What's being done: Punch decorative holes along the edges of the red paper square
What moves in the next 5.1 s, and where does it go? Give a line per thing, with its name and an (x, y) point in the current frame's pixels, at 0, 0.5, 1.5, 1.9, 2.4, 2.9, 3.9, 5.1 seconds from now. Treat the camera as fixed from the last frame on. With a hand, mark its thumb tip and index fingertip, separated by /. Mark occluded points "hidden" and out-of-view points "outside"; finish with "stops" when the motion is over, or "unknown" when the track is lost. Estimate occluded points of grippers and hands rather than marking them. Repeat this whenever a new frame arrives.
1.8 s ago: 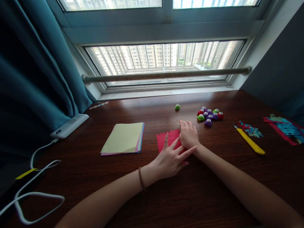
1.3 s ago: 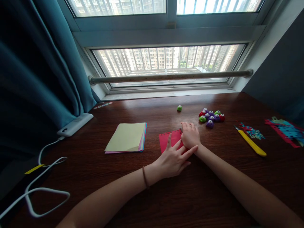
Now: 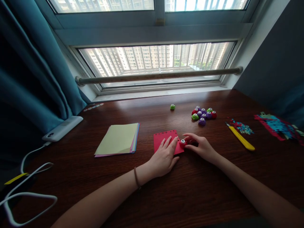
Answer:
red craft punch: (183, 143) (182, 143) (189, 139) (184, 148) (180, 146) (181, 148) (177, 145) (171, 141)
left hand: (178, 158)/(178, 139) (176, 155)/(178, 139) (178, 157)/(180, 142) (183, 157)/(182, 140) (181, 155)/(178, 141) (183, 158)/(180, 146) (178, 149)/(175, 142) (172, 144)/(173, 136)
right hand: (186, 147)/(183, 137) (185, 146)/(182, 143) (193, 140)/(189, 134) (188, 148)/(183, 142) (190, 148)/(188, 148) (189, 153)/(185, 151) (189, 146)/(189, 146) unknown

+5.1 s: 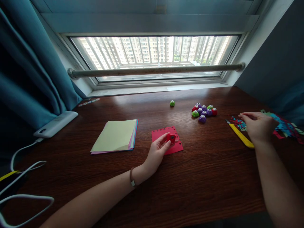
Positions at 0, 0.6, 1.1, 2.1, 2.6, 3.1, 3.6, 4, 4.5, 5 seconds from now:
red craft punch: (171, 139) (178, 144) (190, 136) (210, 117) stops
green craft punch: (172, 103) (172, 103) (172, 103) (172, 103) (172, 103) (171, 104) (183, 124) (190, 130) (190, 135) (188, 135)
left hand: (173, 141)/(173, 134) (180, 151)/(179, 138) (182, 161)/(181, 140) (176, 151)/(174, 135) (175, 151)/(172, 135) (176, 152)/(170, 135) (175, 151)/(171, 135) (175, 150)/(176, 138) (177, 153)/(177, 139) (175, 149)/(177, 141)

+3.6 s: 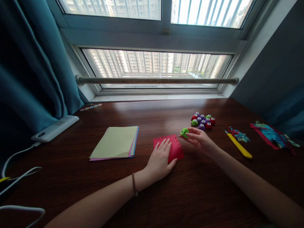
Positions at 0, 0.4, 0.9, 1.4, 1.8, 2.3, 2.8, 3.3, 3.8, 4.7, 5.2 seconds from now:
red paper square: (168, 148) (168, 148) (168, 148) (169, 148) (169, 146) (168, 147) (167, 146) (167, 146) (167, 151) (166, 155) (167, 150)
green craft punch: (185, 132) (191, 138) (191, 143) (189, 143) (187, 147) (186, 148) (185, 150) (185, 148) (184, 148) (184, 152) (183, 153)
left hand: (176, 160)/(172, 143) (176, 159)/(177, 146) (178, 162)/(177, 147) (176, 157)/(178, 149) (174, 153)/(177, 147) (174, 154)/(176, 147) (174, 153)/(176, 147) (177, 159)/(176, 144) (177, 158)/(177, 147) (176, 160)/(170, 145) (173, 156)/(172, 145)
right hand: (187, 134)/(185, 130) (194, 141)/(190, 135) (191, 143)/(188, 138) (189, 149)/(186, 141) (186, 155)/(185, 147) (185, 156)/(186, 148) (186, 154)/(184, 148) (186, 153)/(185, 148) (185, 154)/(185, 148) (185, 155)/(184, 150) (186, 156)/(182, 151)

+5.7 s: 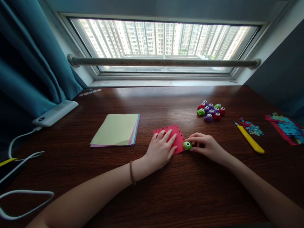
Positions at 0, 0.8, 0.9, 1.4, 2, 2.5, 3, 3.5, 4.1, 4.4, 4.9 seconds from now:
red paper square: (169, 140) (170, 139) (170, 139) (170, 139) (170, 139) (170, 139) (170, 139) (170, 139) (167, 134) (168, 136) (171, 136)
green craft punch: (188, 146) (190, 146) (190, 146) (190, 146) (190, 146) (198, 134) (208, 125) (211, 123) (215, 123) stops
tiny red paper cutout: hidden hidden hidden hidden hidden hidden hidden hidden (188, 146) (187, 146) (194, 139)
left hand: (176, 147)/(177, 135) (188, 162)/(192, 143) (188, 162)/(192, 141) (187, 161)/(195, 143) (184, 159)/(190, 139) (181, 154)/(186, 134) (181, 155)/(185, 135) (181, 153)/(187, 141) (177, 139)/(180, 134) (177, 144)/(181, 139) (177, 151)/(186, 143)
right hand: (190, 149)/(186, 142) (190, 132)/(188, 126) (187, 128)/(185, 122) (185, 127)/(182, 118) (189, 129)/(185, 126) (200, 137)/(197, 131) (212, 126)/(207, 124) (211, 126)/(211, 121) (198, 135)/(197, 134) (188, 146)/(187, 146) (195, 137)/(196, 139)

